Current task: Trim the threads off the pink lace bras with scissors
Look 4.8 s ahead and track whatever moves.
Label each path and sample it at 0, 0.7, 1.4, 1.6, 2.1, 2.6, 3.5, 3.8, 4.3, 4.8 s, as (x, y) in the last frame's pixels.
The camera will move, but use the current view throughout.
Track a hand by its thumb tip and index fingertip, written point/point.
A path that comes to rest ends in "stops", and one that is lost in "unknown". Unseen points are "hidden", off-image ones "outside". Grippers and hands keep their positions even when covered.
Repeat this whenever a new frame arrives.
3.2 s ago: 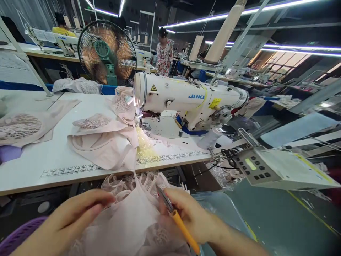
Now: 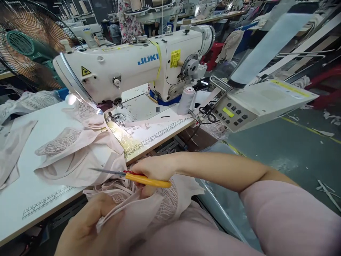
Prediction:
orange and red scissors: (129, 176) (145, 178) (147, 173) (148, 172) (148, 176) (141, 185) (146, 183) (146, 188) (149, 185) (148, 182)
pink lace bra: (141, 213) (130, 220) (131, 221) (131, 220) (126, 222) (135, 213) (132, 218) (132, 220) stops
left hand: (120, 211)/(118, 217) (110, 199)/(109, 208) (110, 203)/(113, 203) (110, 201)/(113, 205) (103, 199)/(104, 205) (124, 202)/(130, 191) unknown
right hand: (143, 200)/(143, 188) (138, 207)/(141, 184) (134, 188)/(140, 182) (134, 187)/(140, 181) (130, 191)/(140, 185) (133, 194)/(141, 187) (154, 195)/(154, 187) (152, 204)/(155, 188) (151, 203)/(163, 188) (152, 209)/(162, 183)

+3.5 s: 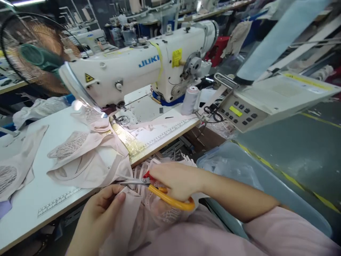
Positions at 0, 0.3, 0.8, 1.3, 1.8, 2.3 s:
orange and red scissors: (151, 186) (151, 190) (154, 188) (152, 184) (153, 177) (131, 195)
pink lace bra: (142, 218) (142, 219) (144, 216) (146, 216) (148, 214) (146, 222)
right hand: (159, 198)/(159, 189) (157, 207)/(160, 190) (156, 206)/(168, 190) (156, 212)/(167, 185) (150, 195)/(164, 180) (136, 205)/(140, 194)

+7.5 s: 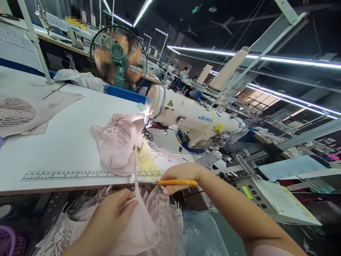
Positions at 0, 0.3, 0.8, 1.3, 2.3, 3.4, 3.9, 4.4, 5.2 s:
orange and red scissors: (162, 183) (155, 180) (162, 187) (164, 204) (166, 210) (180, 209) (181, 210) (181, 210) (174, 218)
pink lace bra: (143, 224) (143, 225) (146, 232) (153, 245) (152, 244) (162, 233) (170, 238) (173, 241) (169, 244)
left hand: (134, 199)/(135, 207) (134, 197)/(134, 207) (130, 204)/(128, 195) (133, 209)/(130, 204) (133, 204)/(132, 203) unknown
right hand: (162, 197)/(173, 193) (156, 197)/(164, 189) (166, 227)/(158, 196) (152, 215)/(165, 207) (165, 219)/(175, 213) (173, 216)/(187, 214) (173, 236)/(172, 209) (175, 230)/(179, 217) (176, 241)/(184, 230)

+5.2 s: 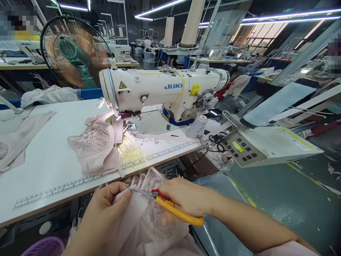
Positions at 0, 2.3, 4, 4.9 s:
orange and red scissors: (159, 198) (244, 183) (165, 197) (126, 197)
pink lace bra: (97, 143) (97, 143) (128, 221) (116, 250)
right hand: (161, 218)/(170, 206) (229, 178)/(248, 193) (152, 219)/(162, 208) (125, 210)/(134, 201)

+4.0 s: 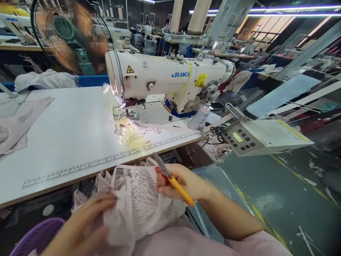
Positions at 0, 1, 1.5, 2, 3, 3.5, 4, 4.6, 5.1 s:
orange and red scissors: (171, 179) (133, 179) (154, 171) (153, 169) (156, 172) (157, 168) (170, 171) (172, 173) (172, 174)
pink lace bra: (136, 199) (121, 228) (152, 218) (162, 201) (157, 192) (160, 191) (158, 185) (149, 193) (147, 192)
right hand: (159, 198)/(168, 189) (132, 191)/(142, 182) (147, 189)/(162, 178) (154, 185)/(162, 174) (155, 182)/(163, 175) (162, 185)/(166, 174) (163, 190)/(164, 173) (156, 180)/(163, 176) (156, 181)/(161, 177)

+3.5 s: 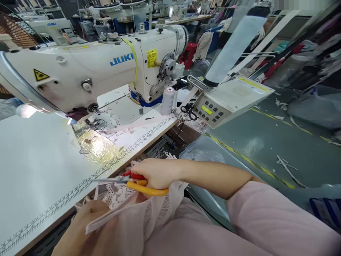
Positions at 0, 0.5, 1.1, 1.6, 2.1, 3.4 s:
orange and red scissors: (131, 182) (143, 181) (148, 181) (146, 184) (143, 188) (122, 204)
pink lace bra: (131, 217) (125, 214) (124, 222) (120, 223) (128, 221) outside
right hand: (140, 200)/(142, 185) (135, 212)/(139, 185) (131, 199)/(140, 187) (127, 203)/(137, 191) (129, 203)/(143, 192) (100, 245)/(117, 209)

